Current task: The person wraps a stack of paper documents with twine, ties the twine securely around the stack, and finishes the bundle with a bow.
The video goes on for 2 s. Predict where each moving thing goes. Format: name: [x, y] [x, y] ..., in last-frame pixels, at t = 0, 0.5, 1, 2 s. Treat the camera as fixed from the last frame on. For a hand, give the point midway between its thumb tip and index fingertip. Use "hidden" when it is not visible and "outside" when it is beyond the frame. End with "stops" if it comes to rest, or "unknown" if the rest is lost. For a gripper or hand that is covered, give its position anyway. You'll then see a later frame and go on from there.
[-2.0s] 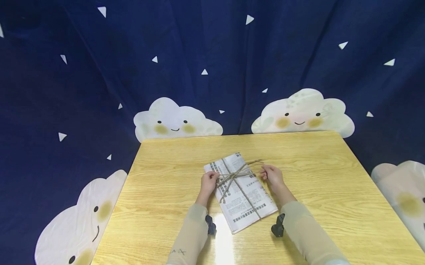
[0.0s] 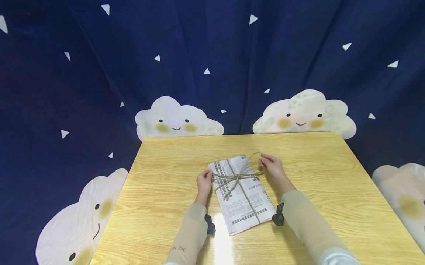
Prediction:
left hand: [214, 170] [214, 173] [219, 167] [201, 141]
right hand: [264, 157] [258, 164] [262, 170] [284, 136]

